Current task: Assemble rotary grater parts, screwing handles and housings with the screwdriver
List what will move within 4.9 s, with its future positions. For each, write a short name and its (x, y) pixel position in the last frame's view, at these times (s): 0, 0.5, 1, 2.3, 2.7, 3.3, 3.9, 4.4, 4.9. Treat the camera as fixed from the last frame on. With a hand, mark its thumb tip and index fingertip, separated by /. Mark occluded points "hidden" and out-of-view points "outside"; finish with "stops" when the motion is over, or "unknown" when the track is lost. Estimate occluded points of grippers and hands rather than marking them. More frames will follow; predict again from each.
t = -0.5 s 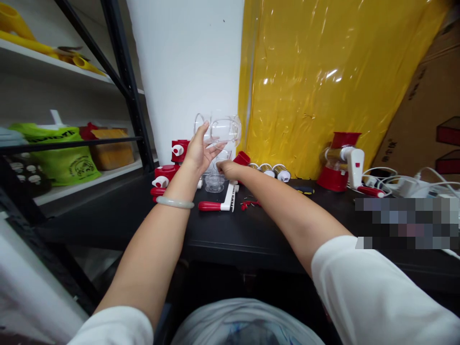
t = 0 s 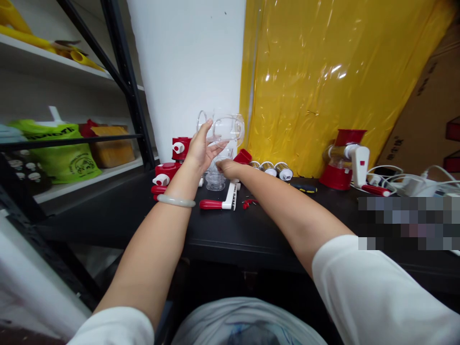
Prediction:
clear plastic grater housing: (221, 131) (222, 130) (225, 128) (312, 155) (307, 158) (305, 158) (309, 158) stops
red grater base: (336, 176) (336, 176) (336, 176) (336, 176) (336, 176) (336, 176) (336, 176) (342, 169) (350, 160)
red food pusher: (349, 138) (349, 138) (349, 138) (349, 138) (349, 138) (349, 138) (349, 138) (365, 122) (385, 99)
white crank with red grip: (361, 169) (361, 169) (361, 169) (361, 169) (361, 169) (361, 169) (361, 169) (380, 161) (407, 150)
metal grater drum: (340, 152) (340, 152) (340, 152) (340, 152) (340, 152) (340, 152) (340, 152) (352, 140) (367, 123)
clear plastic grater housing: (340, 154) (340, 154) (340, 154) (340, 154) (340, 154) (340, 154) (340, 154) (352, 142) (368, 125)
left hand: (210, 119)/(212, 122) (209, 120)/(213, 123) (213, 121)/(221, 127) (250, 140)/(254, 146) (252, 144)/(253, 147) (251, 143)/(251, 146) stops

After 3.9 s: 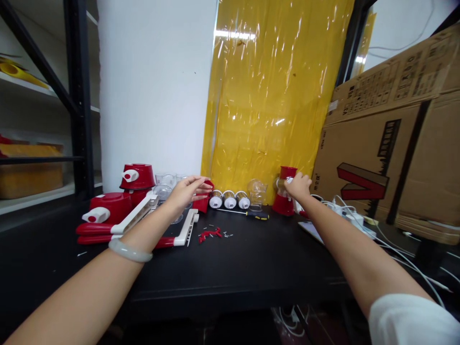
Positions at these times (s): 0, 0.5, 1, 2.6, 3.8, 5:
red grater base: (284, 204) (286, 200) (290, 194) (248, 229) stops
red food pusher: (288, 172) (295, 164) (303, 153) (244, 144) (206, 189) (208, 188)
white crank with red grip: (298, 198) (306, 194) (318, 189) (277, 207) stops
metal grater drum: (283, 184) (289, 177) (295, 168) (249, 191) (251, 193) (251, 194)
clear plastic grater housing: (284, 185) (289, 178) (296, 169) (251, 187) stops
left hand: (207, 179)/(208, 181) (205, 178)/(206, 180) (208, 179)/(208, 180) (242, 133)/(240, 136) (203, 188)/(206, 187) (209, 189)/(207, 185)

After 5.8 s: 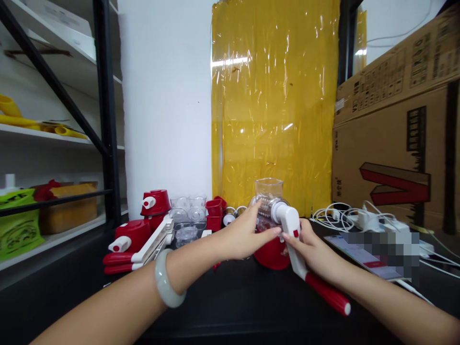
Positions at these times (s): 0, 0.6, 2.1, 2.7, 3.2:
red grater base: (272, 253) (276, 258) (269, 256) (276, 247) (282, 246)
white crank with red grip: (297, 253) (259, 252) (235, 230) (192, 220) (224, 225)
metal grater drum: (268, 209) (277, 207) (273, 212) (297, 212) (299, 205)
clear plastic grater housing: (269, 201) (277, 201) (272, 208) (297, 209) (298, 202)
left hand: (282, 231)/(270, 201) (290, 224)/(269, 195) (255, 204)/(254, 206) (202, 183)/(205, 186) (252, 213)/(242, 206)
right hand: (284, 231)/(289, 225) (259, 234)/(259, 215) (281, 226)/(275, 216) (299, 218)/(298, 214) (305, 217)/(305, 210)

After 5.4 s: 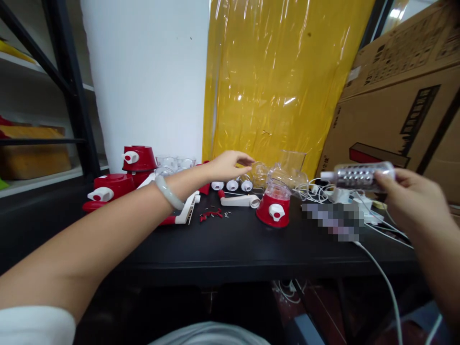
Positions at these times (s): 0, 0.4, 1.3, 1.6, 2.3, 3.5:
metal grater drum: (359, 176) (261, 130) (228, 170) (229, 169) (226, 173) (226, 173)
left hand: (251, 169)/(256, 162) (262, 154)/(258, 135) (239, 173)/(226, 171) (241, 168)/(230, 163) (265, 202)/(265, 204) (280, 200)/(266, 198)
right hand: (383, 165)/(378, 168) (263, 125)/(264, 126) (280, 150)/(282, 147) (279, 147)/(285, 143) (275, 152)/(284, 152) (288, 155)/(288, 142)

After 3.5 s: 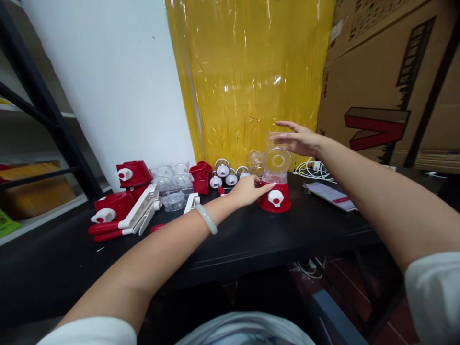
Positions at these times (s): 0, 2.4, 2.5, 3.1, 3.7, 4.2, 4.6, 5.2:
red grater base: (275, 197) hidden (105, 183) (110, 187) (110, 188) (110, 187) (110, 187) (101, 188)
clear plastic grater housing: (277, 158) (267, 169) stops
right hand: (277, 138)/(275, 125) (269, 163)/(276, 156) (269, 162)/(277, 156) (270, 148)/(280, 136) (235, 168)/(235, 157) (256, 176)/(257, 176) (261, 184)/(262, 185) (260, 192)/(259, 187)

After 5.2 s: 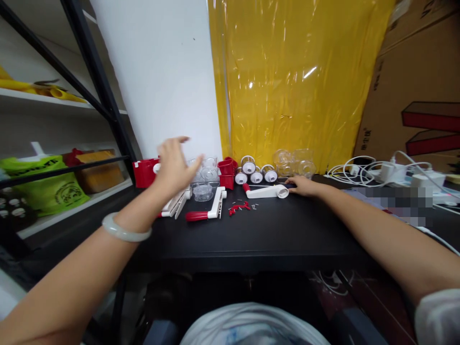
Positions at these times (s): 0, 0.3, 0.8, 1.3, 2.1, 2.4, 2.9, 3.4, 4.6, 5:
white crank with red grip: (265, 193) (267, 192) (264, 177) (217, 171) (221, 175) stops
black and yellow screwdriver: (290, 186) (291, 185) (295, 182) (292, 171) (284, 161) (283, 163) (282, 164) (281, 162) (281, 156) (282, 155)
left hand: (201, 161)/(189, 144) (266, 202)/(264, 190) (266, 181)/(265, 177) (224, 168)/(225, 163) (228, 176)/(229, 167) (230, 176)/(230, 168) (228, 178)/(229, 169) (227, 180)/(230, 172) (227, 178)/(226, 180) (227, 179)/(226, 181)
right hand: (286, 191)/(285, 186) (289, 189)/(288, 185) (290, 185)/(293, 181) (298, 166)/(303, 172) (292, 155)/(296, 163) (290, 156)/(294, 163) (290, 156)/(294, 167) (290, 157)/(292, 157) (292, 151)/(298, 150) (294, 150)/(300, 148)

